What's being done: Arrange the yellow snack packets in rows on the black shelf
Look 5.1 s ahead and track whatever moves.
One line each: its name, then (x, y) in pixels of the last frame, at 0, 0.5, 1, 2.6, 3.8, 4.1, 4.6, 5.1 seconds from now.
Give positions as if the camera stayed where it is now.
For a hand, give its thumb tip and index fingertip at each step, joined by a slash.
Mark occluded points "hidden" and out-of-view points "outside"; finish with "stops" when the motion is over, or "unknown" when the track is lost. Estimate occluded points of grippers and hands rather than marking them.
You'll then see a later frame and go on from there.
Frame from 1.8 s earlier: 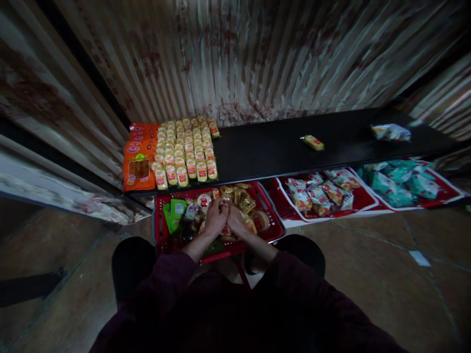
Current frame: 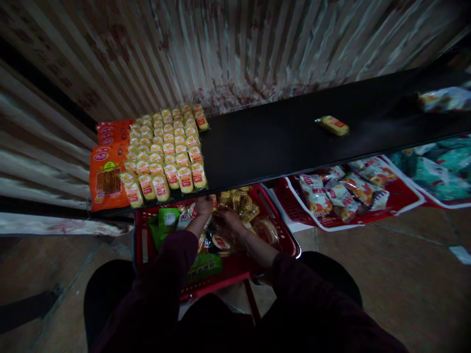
yellow snack packet with red label: (213, 202) (210, 210) (206, 215) (212, 214) (210, 222) (211, 226) (217, 231) (214, 227)
left hand: (209, 199)/(212, 199) (206, 208)/(204, 199) unknown
right hand: (216, 214)/(218, 210) (215, 221)/(214, 212) (212, 225)/(210, 211) (217, 224)/(215, 214) (215, 225)/(212, 217) (218, 227)/(216, 218) (225, 233)/(219, 226) (226, 231)/(215, 224)

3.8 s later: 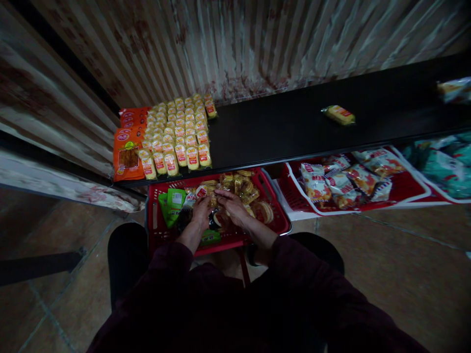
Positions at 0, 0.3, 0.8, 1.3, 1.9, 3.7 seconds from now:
yellow snack packet with red label: (213, 198) (213, 200) (218, 203) (216, 195) (222, 182) (226, 158)
right hand: (217, 199)/(215, 193) (219, 200)/(219, 193) (225, 203)/(220, 197) (225, 199)/(216, 194) (224, 194)/(224, 185) (232, 168)/(232, 162)

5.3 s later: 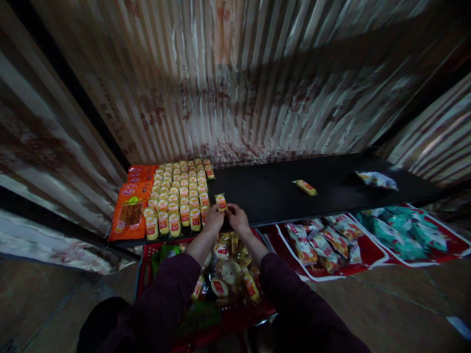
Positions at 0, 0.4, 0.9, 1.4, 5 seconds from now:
yellow snack packet with red label: (221, 203) (219, 200) (220, 195) (219, 188) (213, 177)
left hand: (223, 215)/(226, 206) (224, 210)/(226, 204) (226, 204)/(228, 198) (227, 197)/(224, 191) (223, 182)/(227, 176)
right hand: (227, 210)/(225, 206) (225, 208)/(223, 203) (226, 204)/(223, 200) (224, 198)/(222, 193) (217, 181)/(217, 176)

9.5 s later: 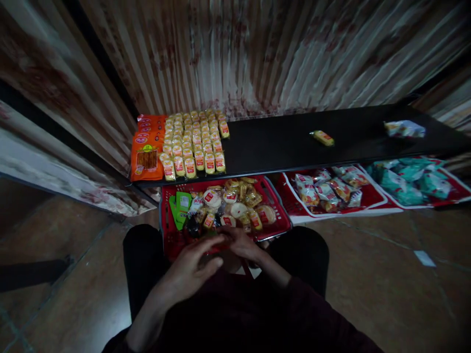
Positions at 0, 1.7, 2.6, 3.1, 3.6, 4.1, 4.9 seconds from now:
yellow snack packet with red label: hidden (231, 185) (227, 195) (227, 193) (227, 194) (226, 195) (225, 201)
right hand: (221, 236)/(214, 234) (237, 191)/(231, 185) (233, 198)/(228, 192) (230, 201)/(226, 189) (231, 203)/(227, 191) (229, 204)/(224, 195) (229, 200)/(225, 195)

